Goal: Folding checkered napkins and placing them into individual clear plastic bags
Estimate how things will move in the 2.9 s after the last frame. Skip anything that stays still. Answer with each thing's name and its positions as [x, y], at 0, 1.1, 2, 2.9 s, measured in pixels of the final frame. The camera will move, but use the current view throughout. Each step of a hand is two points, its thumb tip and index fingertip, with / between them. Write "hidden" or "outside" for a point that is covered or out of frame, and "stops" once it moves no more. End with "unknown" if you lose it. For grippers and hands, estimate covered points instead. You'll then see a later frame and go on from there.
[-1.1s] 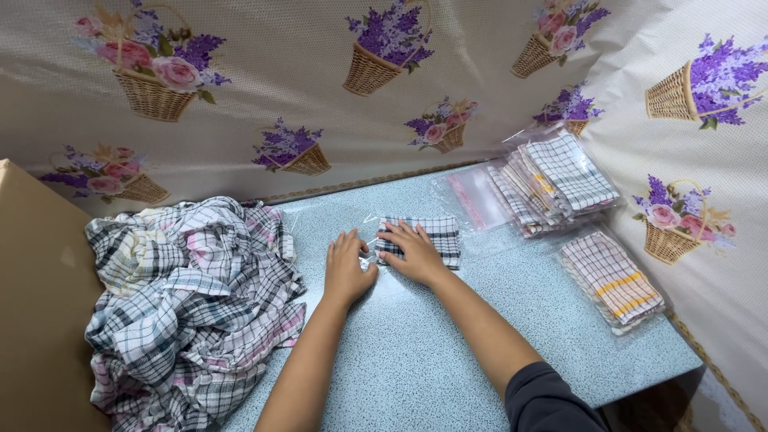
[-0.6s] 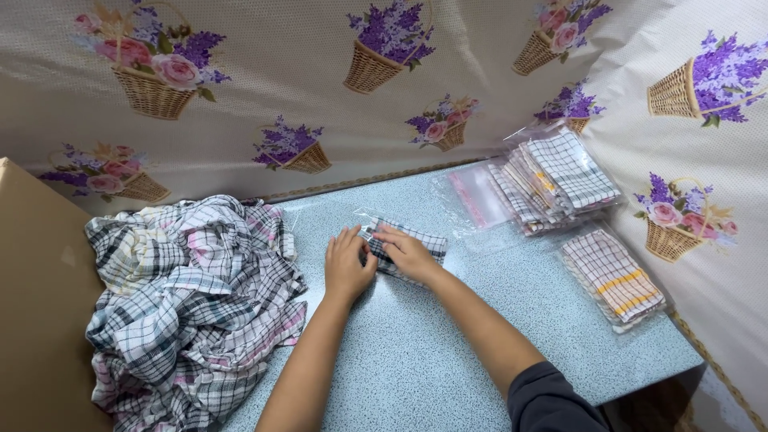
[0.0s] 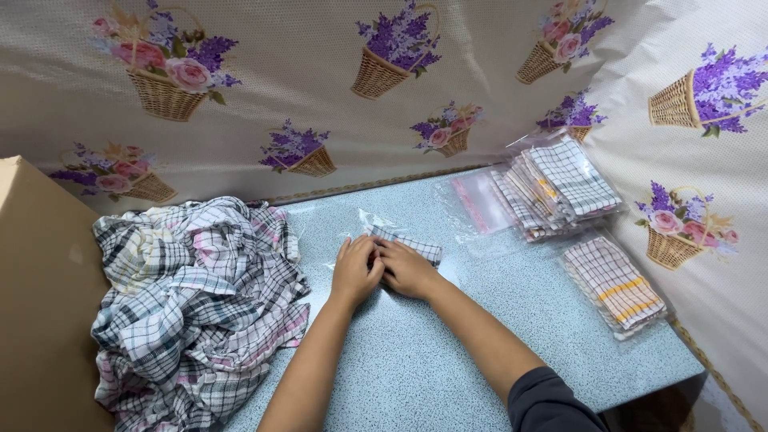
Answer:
right hand: [374, 273]/[368, 260] [400, 254]/[379, 238] [373, 259]/[361, 241] [371, 259]/[357, 237]

